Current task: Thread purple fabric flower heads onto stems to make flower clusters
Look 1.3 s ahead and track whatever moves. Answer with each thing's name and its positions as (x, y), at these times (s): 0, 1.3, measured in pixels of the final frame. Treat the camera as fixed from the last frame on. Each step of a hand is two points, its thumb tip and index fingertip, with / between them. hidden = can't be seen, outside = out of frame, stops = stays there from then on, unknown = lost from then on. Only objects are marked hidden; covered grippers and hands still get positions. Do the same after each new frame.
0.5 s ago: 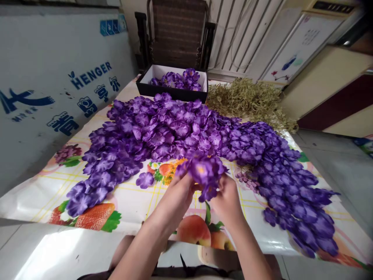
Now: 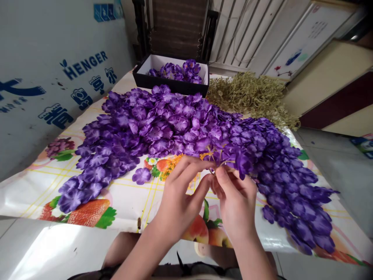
purple flower cluster: (232, 159) (241, 188)
left hand: (210, 176)/(216, 169) (205, 197)/(207, 211)
right hand: (217, 167)/(219, 178) (221, 203)/(220, 199)

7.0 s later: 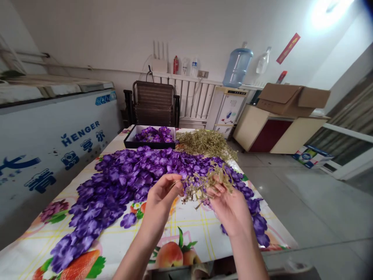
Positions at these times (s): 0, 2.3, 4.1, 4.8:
bunch of green stems: (209, 184) (218, 201) hidden (225, 200)
left hand: (183, 182)/(181, 179) (180, 199)/(179, 197) (194, 216)/(198, 208) (199, 214)/(194, 229)
right hand: (217, 180)/(223, 182) (218, 193)/(229, 198) unknown

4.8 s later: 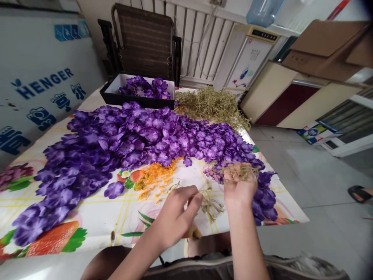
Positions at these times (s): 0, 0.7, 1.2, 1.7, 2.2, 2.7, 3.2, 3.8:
bunch of green stems: (238, 174) (182, 170) (184, 166) (194, 171) (200, 177) (201, 178) (200, 180) (198, 185)
left hand: (201, 192)/(193, 210) (159, 163)/(161, 185) (174, 169)/(175, 186) (180, 179)/(181, 182) (180, 184)/(183, 185) (181, 189)/(185, 191) (180, 196)/(187, 190) (176, 196)/(185, 194)
right hand: (244, 160)/(245, 171) (189, 170)/(186, 171) (172, 169)/(172, 172) (182, 176)/(182, 173) (186, 173)/(190, 178) (189, 171)/(193, 178) (186, 175)/(194, 182) (187, 182)/(189, 186)

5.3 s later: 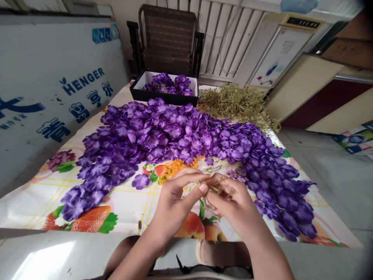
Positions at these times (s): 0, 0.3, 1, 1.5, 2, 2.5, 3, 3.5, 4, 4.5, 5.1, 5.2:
bunch of green stems: (213, 189) (211, 196) (209, 186) (211, 189) (205, 188) (198, 183) (207, 185) (224, 190) (235, 197) (243, 190) (246, 191) (246, 191)
green branched stem: hidden hidden hidden hidden (194, 194) (180, 191) (181, 188) (188, 189) (194, 195) (188, 196) (187, 189) (189, 190)
left hand: (208, 186)/(214, 181) (207, 189)/(212, 189) (198, 171)/(195, 183) (205, 173)/(201, 182) (185, 164)/(180, 175) (174, 163)/(169, 171) (172, 162)/(167, 169) (178, 162)/(173, 171) (185, 168)/(182, 173) (182, 168)/(178, 174) (184, 163)/(179, 168) (185, 164)/(180, 170)
right hand: (201, 189)/(205, 193) (197, 202)/(204, 203) (206, 206)/(200, 173) (205, 189)/(212, 188) (202, 202)/(209, 204) (208, 176)/(200, 172) (211, 180)/(207, 184) (226, 186)/(221, 189) (242, 206)/(231, 198) (243, 183)/(243, 185) (246, 160)/(243, 159) (245, 159)/(243, 159)

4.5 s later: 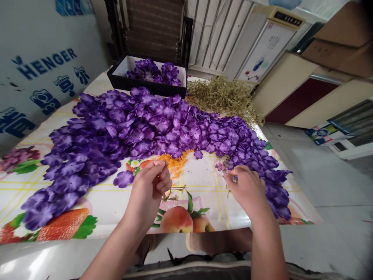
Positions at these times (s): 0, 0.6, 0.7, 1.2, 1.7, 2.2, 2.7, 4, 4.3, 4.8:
green branched stem: (174, 193) (173, 185) (175, 186) (184, 189) (192, 214) (200, 215) (192, 206) (192, 203) (190, 198) (188, 191)
green branched stem: hidden (228, 151) (225, 154) (217, 162) (225, 189) hidden hidden hidden hidden hidden
small purple flower head: (198, 155) (198, 155) (198, 155) (198, 155) (198, 155) (198, 155) (197, 155) (209, 146) (199, 162) (196, 189)
small purple flower head: hidden hidden hidden hidden hidden hidden hidden hidden (218, 155) (203, 169)
left hand: (167, 164)/(163, 171) (170, 159)/(165, 165) (172, 160)/(166, 166) (190, 164)/(191, 168) (204, 187)/(195, 203) (206, 219)/(202, 225) (201, 206)/(197, 219) (200, 193)/(197, 208) (193, 171)/(194, 179) (199, 187)/(194, 195)
right hand: (230, 176)/(229, 178) (233, 153)/(230, 152) (232, 153)/(230, 152) (221, 167)/(222, 170) (223, 180)/(225, 187) (240, 185)/(239, 192) (198, 158)/(196, 157) (215, 147)/(210, 146) (223, 152)/(219, 159) (209, 166)/(208, 171)

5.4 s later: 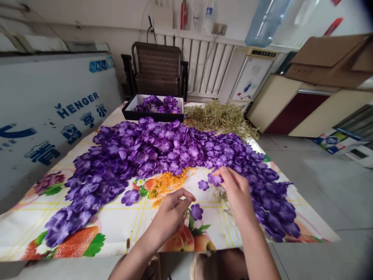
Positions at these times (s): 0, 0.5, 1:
small purple flower head: (196, 212) (207, 242) hidden
small purple flower head: (215, 180) (195, 205) (188, 217)
left hand: (195, 195)/(193, 203) (183, 224)/(183, 213) (198, 254)/(198, 239)
right hand: (219, 169)/(213, 176) (192, 200)/(193, 194) (181, 213)/(183, 208)

